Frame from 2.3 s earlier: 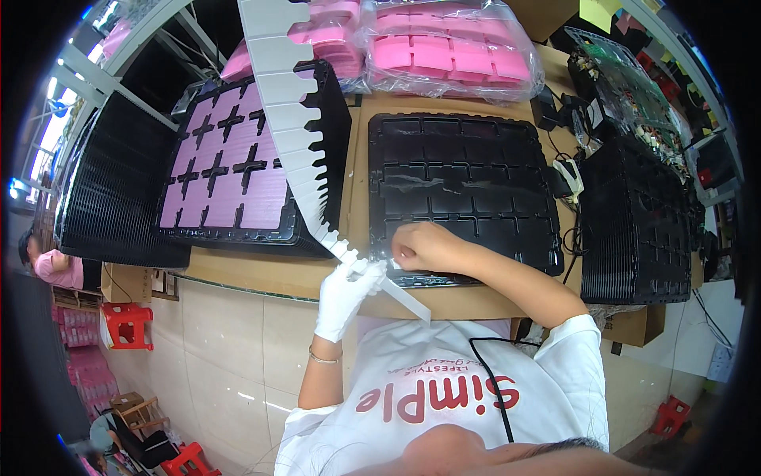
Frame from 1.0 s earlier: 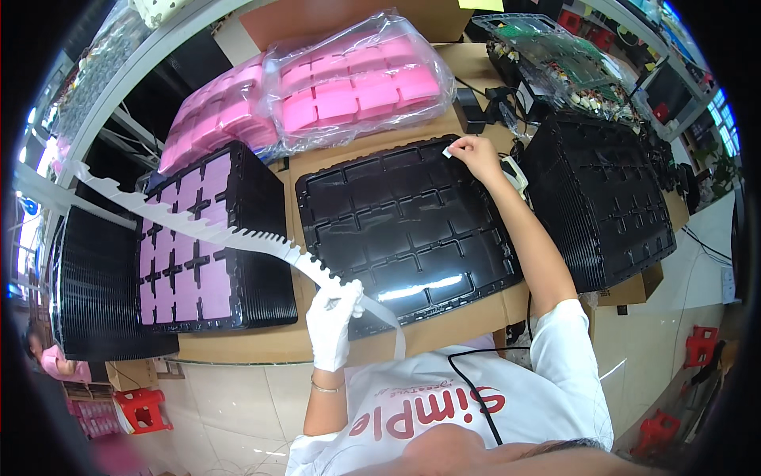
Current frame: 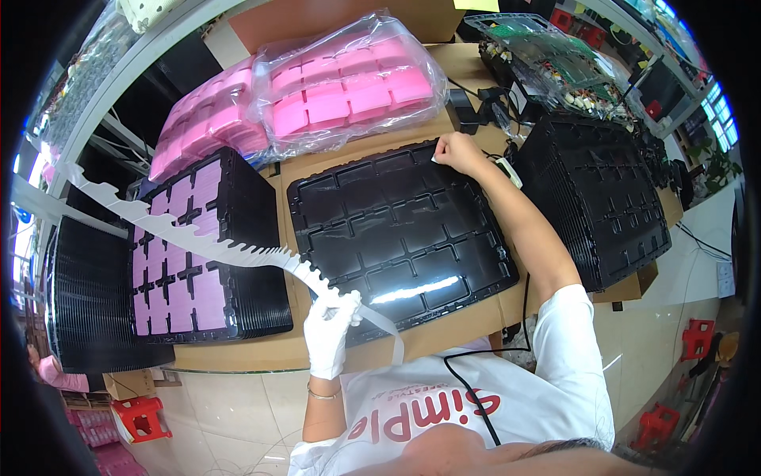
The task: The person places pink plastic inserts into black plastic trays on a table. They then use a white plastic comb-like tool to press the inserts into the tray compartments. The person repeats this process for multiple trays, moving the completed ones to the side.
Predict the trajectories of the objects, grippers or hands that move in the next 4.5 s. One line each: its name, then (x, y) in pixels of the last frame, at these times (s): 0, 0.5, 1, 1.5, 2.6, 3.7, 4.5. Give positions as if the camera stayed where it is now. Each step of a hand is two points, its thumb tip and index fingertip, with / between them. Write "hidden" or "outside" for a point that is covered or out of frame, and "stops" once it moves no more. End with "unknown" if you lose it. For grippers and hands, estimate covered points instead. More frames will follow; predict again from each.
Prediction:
long white notched adhesive strip: (220, 251) (240, 235) (274, 238) (265, 249) (258, 258) (226, 212) (226, 212)
small white adhesive tab: hidden hidden (416, 312) (486, 263) (485, 264) hidden hidden
left hand: (352, 302)/(344, 292) (378, 295)/(375, 291) (394, 300)/(397, 292) (369, 295)/(374, 292) (371, 299)/(373, 292) (329, 193)/(333, 186) (331, 132)/(320, 117)
right hand: (435, 159)/(441, 157) (430, 248)/(422, 250) (422, 320)/(422, 316) (487, 266)/(493, 260) (488, 266)/(491, 262) (406, 131)/(405, 124) (354, 69)/(362, 61)

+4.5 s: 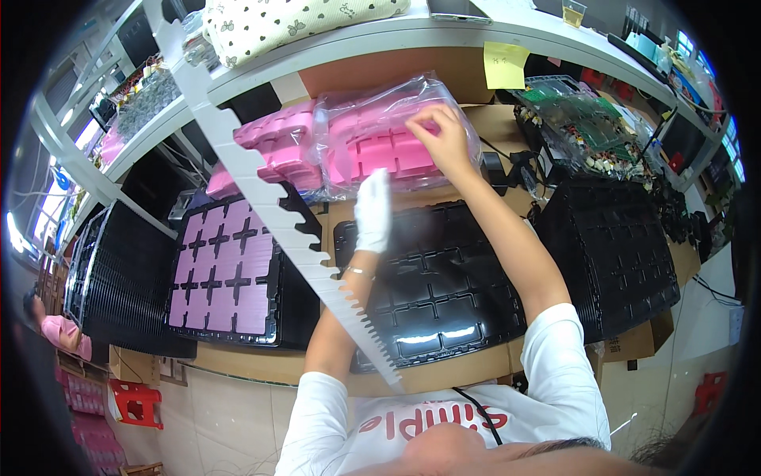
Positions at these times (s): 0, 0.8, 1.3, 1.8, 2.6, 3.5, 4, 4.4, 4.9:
black plastic tray: (430, 286) (430, 286) (430, 286) (430, 286) (435, 289) (316, 264) (228, 265) stops
pink slotted insert sheet: (386, 155) (424, 265) (428, 282) (427, 278) (429, 283) (317, 259) (225, 263) stops
left hand: (381, 183)/(373, 167) (355, 306)/(351, 318) (363, 323)/(346, 333) (381, 259)/(370, 239) (367, 364)/(369, 352) (218, 307)/(196, 291) (159, 307)/(144, 307) (292, 311)/(285, 286) (313, 327)/(255, 338)
right hand: (407, 130)/(414, 123) (495, 284)/(503, 266) (498, 297)/(508, 276) (466, 239)/(466, 221) (507, 340)/(506, 326) (546, 310)/(538, 291) (527, 312)/(517, 298) (506, 318)/(495, 304) (349, 402)/(358, 393)

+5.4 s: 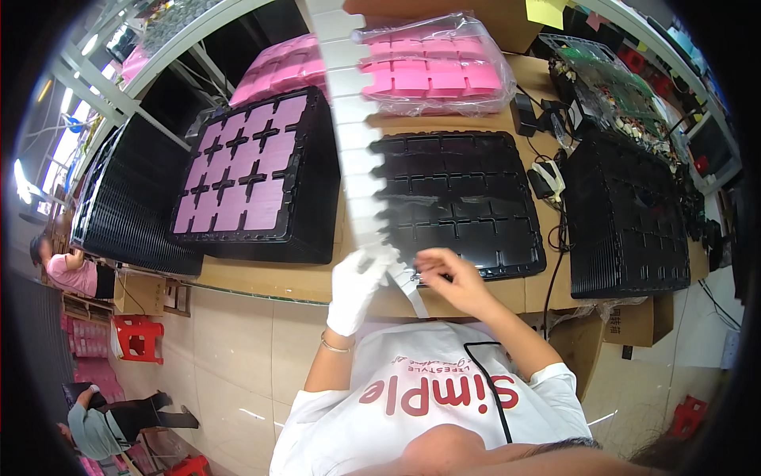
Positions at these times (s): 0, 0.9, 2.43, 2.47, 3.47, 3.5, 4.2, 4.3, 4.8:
long white notched adhesive strip: (358, 161) (362, 130) (300, 136) (301, 135) (298, 139) (298, 139) (312, 139) (305, 145) (334, 152)
small white adhesive tab: hidden hidden (411, 243) (415, 244) (493, 154) (494, 154) (506, 149) (504, 164) hidden
left hand: (391, 259)/(391, 252) (377, 246)/(375, 238) (395, 236)/(401, 236) (398, 235)/(402, 236) (400, 237)/(399, 232) (400, 237)/(399, 232) (399, 237)/(397, 233) (397, 241)/(393, 235) (383, 254)/(381, 252)
right hand: (423, 275)/(421, 266) (385, 151)/(387, 150) (413, 246)/(417, 243) (417, 246)/(421, 242) (494, 152)/(500, 150) (494, 152)/(500, 151) (506, 148)/(503, 148) (505, 159)/(500, 156) (401, 277)/(404, 272)

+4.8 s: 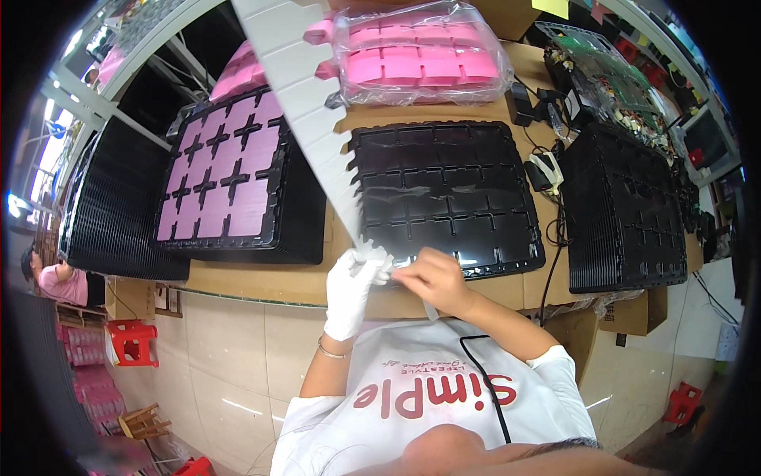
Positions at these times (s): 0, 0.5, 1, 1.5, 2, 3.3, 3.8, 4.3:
long white notched adhesive strip: (323, 149) (304, 167) (322, 160) (320, 163) (346, 141) (437, 125) (393, 144) (387, 150)
small white adhesive tab: (390, 273) (378, 268) (380, 267) (413, 252) hidden hidden hidden hidden
left hand: (377, 254)/(375, 251) (360, 276)/(359, 273) (361, 277)/(360, 270) (365, 271)/(363, 271) (421, 255)/(417, 245) (490, 256)/(487, 260) (498, 230)/(491, 236) (502, 233)/(499, 240)
right hand: (397, 279)/(400, 273) (384, 260)/(386, 255) (386, 259)/(388, 253) (409, 252)/(404, 251) (444, 284)/(447, 281) (494, 311)/(494, 292) (528, 271)/(529, 259) (530, 266)/(524, 255)

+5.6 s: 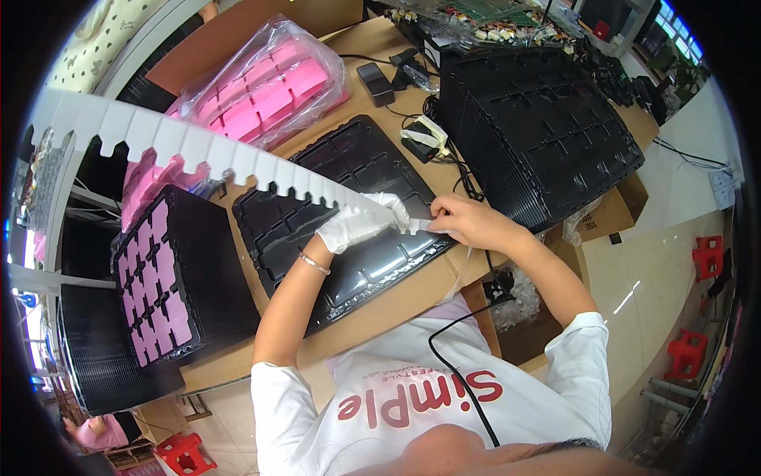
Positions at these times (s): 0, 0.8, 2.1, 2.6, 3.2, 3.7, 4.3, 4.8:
long white notched adhesive strip: (250, 163) (253, 176) (257, 173) (192, 237) (147, 250) stops
pink slotted insert sheet: hidden hidden hidden hidden hidden (255, 123) (271, 125) (312, 176)
clear plastic bag of pink inserts: (264, 90) (264, 90) (264, 90) (264, 90) (264, 90) (253, 97) (244, 97) (244, 97)
left hand: (398, 221)/(402, 224) (398, 220)/(400, 226) (398, 223)/(401, 227) (357, 285)/(364, 287) (290, 255)/(290, 237) (284, 157)/(279, 144) (196, 199)/(240, 170) (273, 249)/(271, 257)
right hand: (445, 233)/(432, 227) (446, 237)/(432, 231) (437, 228)/(436, 224) (452, 286)/(443, 283) (285, 107)/(281, 104) (276, 106)/(281, 98) (328, 76)/(347, 63) (400, 165)/(401, 153)

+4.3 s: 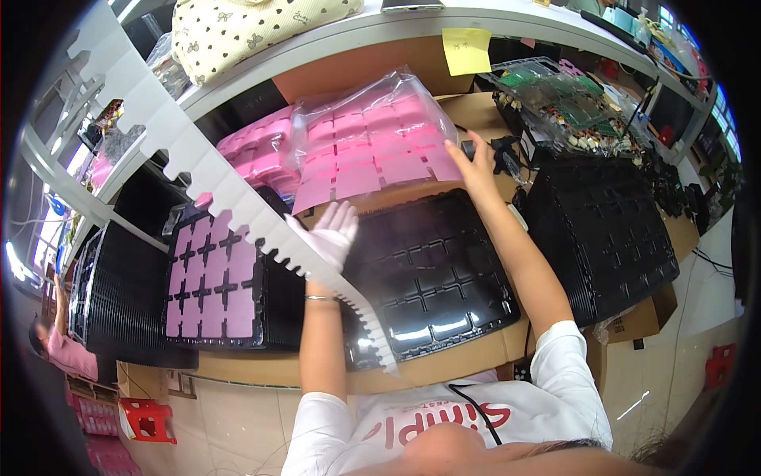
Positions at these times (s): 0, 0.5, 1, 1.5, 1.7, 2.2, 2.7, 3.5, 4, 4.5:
black plastic tray: (426, 274) (426, 274) (426, 274) (426, 274) (426, 274) (426, 274) (411, 280) (294, 269) (210, 279) (209, 279)
pink slotted insert sheet: (378, 173) (404, 231) (412, 276) (411, 279) (412, 279) (414, 275) (410, 277) (295, 267) (208, 278) (207, 278)
left hand: (288, 212)/(335, 201) (350, 284)/(343, 290) (364, 335)/(342, 320) (344, 319)/(321, 304) (356, 269)/(344, 252) (351, 251)/(340, 239) (363, 357)/(363, 347) (218, 318)/(199, 299) (158, 320)/(145, 317) (282, 324)/(268, 294)
right hand: (442, 147)/(457, 139) (480, 243)/(483, 232) (484, 286)/(492, 263) (495, 275)/(506, 253) (456, 239)/(457, 221) (453, 219)/(453, 207) (495, 321)/(496, 309) (504, 309)/(504, 270) (480, 314)/(478, 286) (464, 328)/(459, 303)

